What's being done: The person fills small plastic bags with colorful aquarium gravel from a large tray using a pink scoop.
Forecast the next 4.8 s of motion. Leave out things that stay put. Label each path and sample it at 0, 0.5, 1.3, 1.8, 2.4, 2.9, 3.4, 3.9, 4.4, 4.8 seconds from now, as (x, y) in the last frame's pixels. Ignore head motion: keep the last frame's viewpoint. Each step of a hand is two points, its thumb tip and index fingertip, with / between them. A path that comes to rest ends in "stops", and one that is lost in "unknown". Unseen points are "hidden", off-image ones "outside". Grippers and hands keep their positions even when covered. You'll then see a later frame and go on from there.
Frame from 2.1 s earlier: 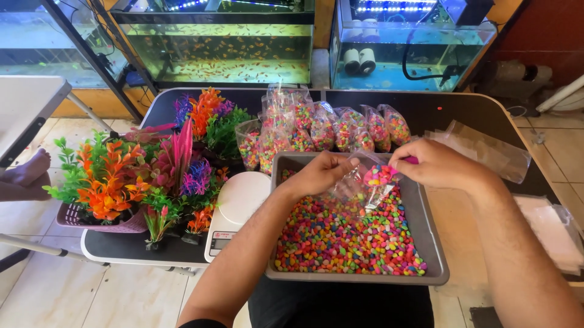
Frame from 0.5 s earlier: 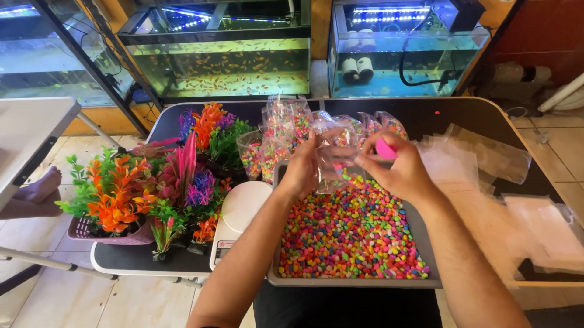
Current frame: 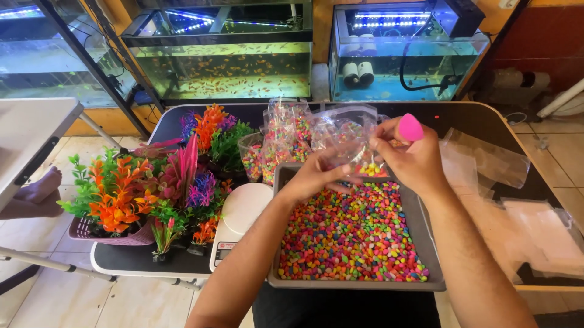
pink plastic scoop: (410, 130) (425, 140) (417, 169) (374, 181) (363, 176) (369, 212) (337, 243) (321, 248) (359, 164) (349, 160)
clear plastic bag with some gravel: (349, 146) (349, 139) (358, 150) (344, 179) (333, 183) (335, 180) stops
left hand: (352, 169)/(358, 146) (338, 147)/(348, 154) (357, 181)/(359, 162) (344, 191)/(343, 184) (335, 166)/(339, 161) (335, 161)/(338, 158) (331, 154)/(339, 160) (332, 153)/(338, 159) (333, 154)/(342, 162) (335, 155)/(336, 170)
right hand: (371, 140)/(383, 144) (378, 140)/(411, 158) (385, 139)/(416, 165) (356, 170)/(377, 182) (346, 187)/(362, 188) (380, 221)/(372, 215) (337, 246)/(334, 245) (320, 239)/(316, 244) (368, 156)/(362, 164) (353, 155)/(356, 165)

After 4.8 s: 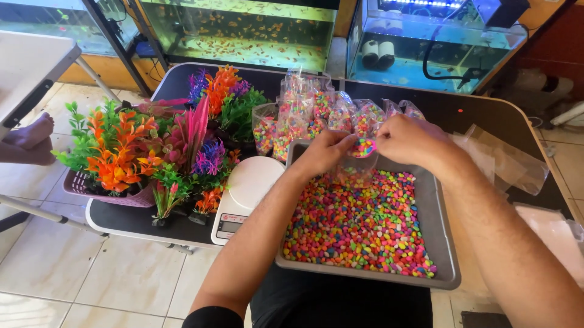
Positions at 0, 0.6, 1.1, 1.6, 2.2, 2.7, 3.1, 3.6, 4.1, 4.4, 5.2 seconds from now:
pink plastic scoop: (372, 146) (391, 143) (402, 229) (357, 233) (339, 211) (381, 138) (375, 142) (407, 145) (389, 151) (401, 159) (399, 160)
clear plastic bag with some gravel: (355, 167) (355, 162) (354, 161) (355, 161) (351, 160) (351, 159) (354, 161) (347, 157) (358, 140) (378, 129) (340, 126)
left hand: (356, 138)/(355, 154) (355, 136)/(364, 141) (355, 135)/(363, 142) (358, 131)/(362, 141) (358, 138)/(360, 135) (348, 132)/(357, 134) (351, 132)/(355, 146) (348, 124)/(358, 134) (341, 108)/(366, 107) (380, 152)/(378, 130) (321, 100)/(330, 115)
right hand: (379, 141)/(377, 152) (407, 141)/(406, 147) (425, 230)/(405, 225) (364, 231)/(355, 235) (345, 204)/(338, 209) (390, 137)/(384, 131) (377, 145)/(374, 135) (407, 124)/(402, 130) (363, 156)/(371, 157) (395, 125)/(392, 139) (406, 130)/(385, 140)

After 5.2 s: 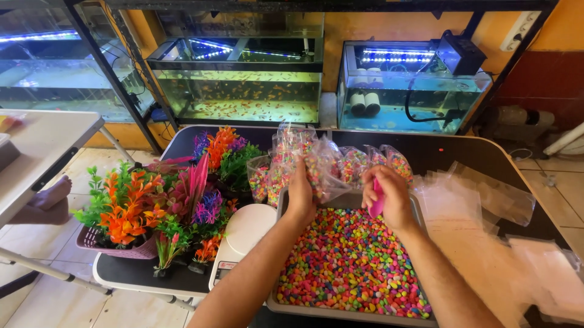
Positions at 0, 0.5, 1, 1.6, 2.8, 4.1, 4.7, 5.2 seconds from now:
pink plastic scoop: (378, 199) (344, 204) (319, 241) (326, 265) (379, 191) (357, 209) (334, 232) (343, 235)
clear plastic bag with some gravel: (324, 171) (315, 163) (319, 162) (332, 163) (351, 187) (312, 159) (318, 163) (322, 163)
left hand: (303, 151)/(316, 163) (284, 150)/(304, 156) (284, 153)/(311, 161) (294, 157)/(318, 164) (328, 164)/(338, 180) (286, 148)/(307, 159) (291, 151)/(310, 169) (291, 155)/(314, 164)
right hand: (379, 172)/(363, 182) (353, 212)/(356, 204) (321, 241)/(322, 246) (328, 255)/(325, 266) (386, 191)/(379, 191) (362, 207)/(361, 207) (344, 231)/(340, 237) (351, 237)/(349, 239)

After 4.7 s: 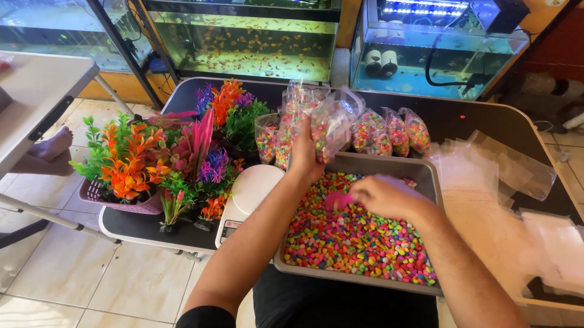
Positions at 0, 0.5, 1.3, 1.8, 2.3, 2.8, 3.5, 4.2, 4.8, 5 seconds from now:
pink plastic scoop: (344, 199) (353, 203) (335, 224) (376, 185) (393, 140) (366, 114) (393, 138) (385, 177) (367, 210) (358, 214)
clear plastic bag with some gravel: (332, 126) (336, 126) (337, 126) (349, 137) (356, 142) (345, 139) (330, 130) (313, 125) (325, 125) (343, 130)
left hand: (304, 111)/(323, 132) (303, 116)/(326, 127) (302, 115)/(331, 124) (317, 121)/(329, 137) (319, 126)/(339, 143) (325, 126)/(346, 139) (318, 119)/(329, 123) (298, 117)/(322, 128) (309, 111)/(333, 122) (316, 103)/(342, 123)
right hand: (355, 199)/(349, 204) (362, 205)/(358, 206) (332, 218)/(328, 221) (377, 182)/(370, 183) (391, 142)/(389, 136) (372, 122)/(370, 118) (395, 139)/(394, 134) (394, 173)/(393, 174) (366, 206)/(364, 212) (358, 211)/(357, 217)

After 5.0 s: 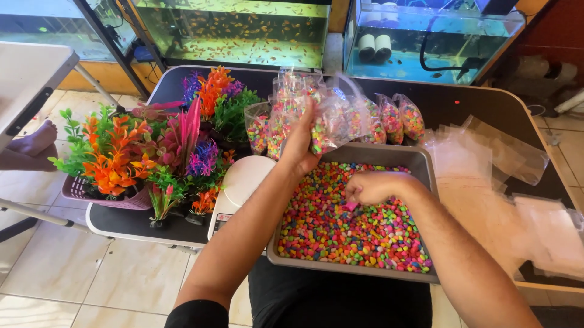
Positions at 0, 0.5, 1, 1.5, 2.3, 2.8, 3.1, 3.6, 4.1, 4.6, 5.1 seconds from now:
pink plastic scoop: (352, 203) (334, 207) (363, 181) (397, 144) (394, 112) (372, 127) (366, 120) (354, 108) (387, 95) (343, 167) (337, 206)
clear plastic bag with some gravel: (335, 118) (317, 116) (322, 127) (340, 132) (345, 134) (343, 136) (342, 134) (332, 131) (321, 127) (315, 118) (316, 110)
left hand: (306, 90)/(334, 111) (291, 109)/(315, 116) (299, 108)/(324, 120) (315, 110)/(337, 129) (308, 107)/(329, 121) (313, 108)/(338, 123) (318, 109)/(340, 128) (308, 110)/(342, 125) (299, 105)/(330, 121) (284, 107)/(311, 118) (290, 100)/(315, 113)
right hand: (352, 200)/(351, 206) (327, 203)/(329, 210) (362, 173)/(360, 184) (401, 152)/(391, 146) (401, 119)/(392, 115) (382, 134)/(378, 125) (376, 124)/(374, 113) (371, 114)/(357, 101) (387, 107)/(388, 93) (348, 166)/(347, 170) (334, 209)/(332, 213)

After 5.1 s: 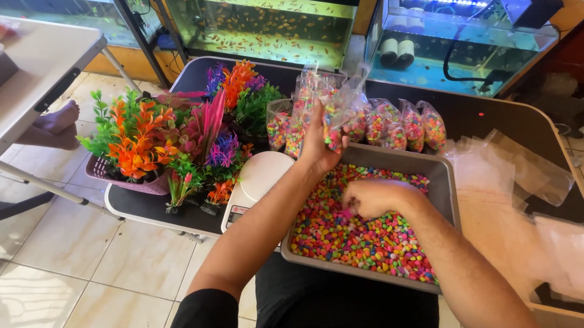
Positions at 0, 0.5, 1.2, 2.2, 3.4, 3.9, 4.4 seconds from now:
pink plastic scoop: (352, 209) (338, 209) (404, 152) (403, 130) (362, 181) (334, 188) (338, 222)
clear plastic bag with some gravel: (340, 111) (333, 115) (361, 126) (366, 146) (344, 118) (338, 121) (355, 120)
left hand: (316, 99)/(339, 114) (311, 102)/(339, 117) (331, 103)/(354, 113) (351, 119)/(374, 143) (320, 93)/(343, 118) (312, 102)/(342, 120) (336, 101)/(346, 121)
right hand: (349, 211)/(346, 215) (339, 202)/(338, 211) (406, 162)/(408, 152) (403, 141)/(399, 131) (369, 182)/(368, 183) (342, 185)/(342, 189) (338, 216)/(334, 223)

